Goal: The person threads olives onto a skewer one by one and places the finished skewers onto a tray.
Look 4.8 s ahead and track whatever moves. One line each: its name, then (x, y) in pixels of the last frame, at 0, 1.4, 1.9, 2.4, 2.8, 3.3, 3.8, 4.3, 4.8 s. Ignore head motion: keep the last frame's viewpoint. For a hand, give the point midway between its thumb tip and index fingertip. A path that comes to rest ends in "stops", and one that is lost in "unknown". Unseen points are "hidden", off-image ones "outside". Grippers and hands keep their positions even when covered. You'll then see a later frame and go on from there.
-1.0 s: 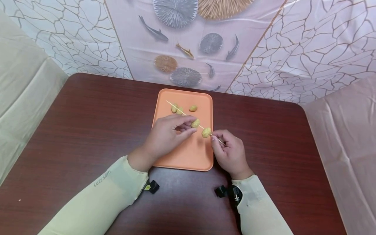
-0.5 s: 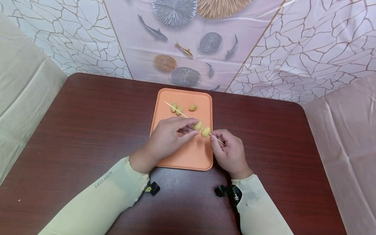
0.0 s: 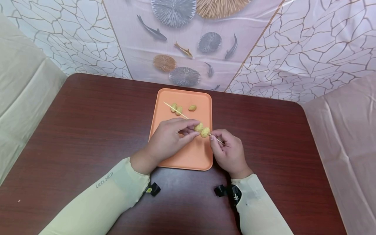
wooden skewer: (194, 123) (212, 110) (212, 110) (212, 110) (211, 111) (202, 117) (197, 121) (194, 122) (194, 121)
green olive: (205, 132) (221, 121) (221, 121) (222, 121) (221, 123) (214, 126) (209, 129) (207, 130) (206, 129)
green olive: (199, 127) (217, 115) (217, 115) (217, 115) (216, 117) (208, 121) (204, 125) (200, 126) (199, 126)
green olive: (193, 108) (193, 108) (193, 108) (193, 108) (193, 109) (177, 111) (168, 104) (162, 100) (163, 101)
left hand: (203, 129) (199, 107) unknown
right hand: (213, 136) (228, 127) (228, 127) (228, 127) (227, 128) (221, 131) (217, 134) (215, 134) (214, 133)

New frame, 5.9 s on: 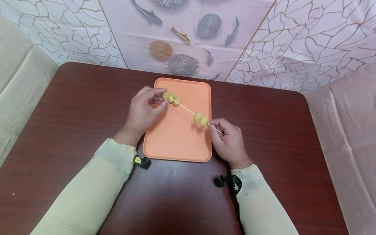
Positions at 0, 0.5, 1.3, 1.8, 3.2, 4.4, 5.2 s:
wooden skewer: (193, 113) (193, 113) (193, 113) (193, 113) (195, 108) (204, 105) (203, 105)
green olive: (204, 121) (204, 121) (204, 121) (205, 121) (208, 119) (215, 114) (213, 115)
green olive: (198, 117) (198, 117) (198, 117) (199, 117) (202, 114) (209, 109) (208, 110)
green olive: (166, 96) (170, 99) (181, 105) (187, 109) (196, 110) (204, 104) (203, 105)
left hand: (171, 97) (174, 99) (186, 107) (192, 110) (187, 100) (185, 101) (182, 105)
right hand: (212, 126) (213, 125) (213, 125) (213, 126) (216, 123) (222, 120) (221, 121)

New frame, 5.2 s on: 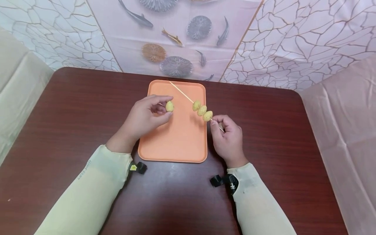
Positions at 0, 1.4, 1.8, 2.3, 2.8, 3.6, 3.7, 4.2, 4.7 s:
wooden skewer: (197, 106) (186, 113) (185, 113) (186, 113) (187, 114) stops
green olive: (207, 116) (199, 121) stops
green olive: (202, 110) (193, 117) stops
green olive: (197, 106) (187, 114) stops
green olive: (170, 106) (154, 94) (156, 95) (159, 98) (162, 99) (169, 103) (171, 103) (176, 107) (179, 109)
left hand: (176, 106) (160, 93) (162, 95) (165, 98) (168, 98) (176, 103) (177, 104) (183, 107) (185, 108)
right hand: (215, 121) (208, 125) stops

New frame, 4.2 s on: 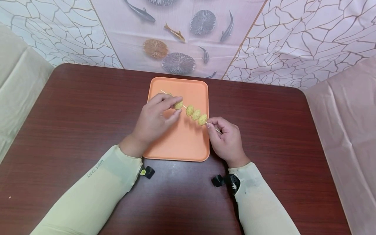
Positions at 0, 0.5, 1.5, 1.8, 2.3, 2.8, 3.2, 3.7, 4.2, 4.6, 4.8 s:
wooden skewer: (191, 112) (191, 112) (190, 111) (191, 112) (195, 107) (200, 105) (200, 105) (198, 107) (194, 110) stops
green olive: (203, 119) (203, 119) (202, 119) (203, 119) (207, 115) (210, 113) (210, 114) (208, 115) (205, 117) stops
green olive: (196, 115) (196, 114) (196, 115) (196, 114) (201, 110) (205, 108) (204, 109) (202, 110) (199, 112) stops
green olive: (190, 111) (190, 110) (189, 111) (191, 110) (195, 106) (199, 104) (199, 104) (197, 106) (193, 109) stops
green olive: (179, 105) (181, 107) (182, 108) (183, 107) (188, 103) (193, 100) (193, 100) (190, 102) (186, 106) stops
green olive: (169, 94) (169, 94) (169, 94) (169, 94) (169, 94) (169, 96) (169, 97) (166, 96) (162, 92) (160, 90) (160, 90)
left hand: (185, 105) (187, 106) (188, 108) (188, 106) (172, 89) (173, 95) (173, 99) (171, 97) (167, 93) (165, 89) (165, 89)
right hand: (210, 125) (210, 125) (210, 124) (211, 123) (215, 121) (218, 119) (218, 119) (216, 120) (214, 122) (212, 123) unknown

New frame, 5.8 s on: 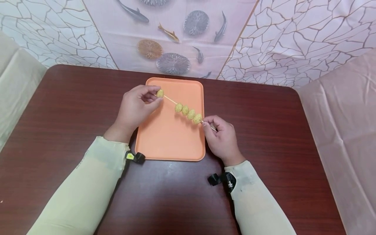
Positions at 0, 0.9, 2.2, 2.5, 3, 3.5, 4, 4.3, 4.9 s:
wooden skewer: (186, 111) (187, 110) (187, 110) (187, 110) (185, 110) (182, 113) (180, 116) (185, 111) (191, 112)
green olive: (197, 119) (198, 118) (198, 118) (198, 117) (197, 119) (192, 122) (187, 128) (189, 122) (191, 117)
green olive: (191, 114) (192, 114) (192, 114) (192, 114) (191, 114) (187, 117) (183, 122) (187, 116) (191, 112)
green olive: (185, 110) (186, 110) (186, 110) (186, 110) (186, 110) (181, 113) (179, 116) (185, 111) (191, 107)
green olive: (179, 108) (179, 107) (179, 106) (180, 106) (179, 107) (175, 109) (175, 111) (182, 105) (189, 101)
green olive: (160, 93) (167, 95) (173, 101) (174, 101) (173, 102) (171, 102) (172, 104) (180, 99) (190, 96)
left hand: (165, 95) (171, 97) (178, 102) (178, 102) (178, 103) (176, 103) (176, 104) (171, 99) (169, 100)
right hand: (206, 123) (207, 123) (206, 122) (206, 122) (206, 123) (202, 128) (199, 137) (200, 133) (197, 129)

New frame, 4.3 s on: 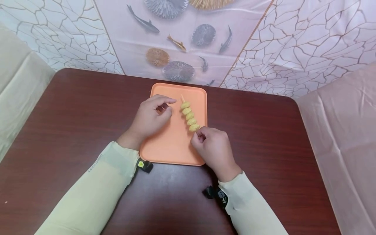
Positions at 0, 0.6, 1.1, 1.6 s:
green olive: (187, 111) (194, 107) stops
green olive: (186, 105) (195, 102) stops
right hand: (204, 138) (201, 135) (196, 134) (196, 134)

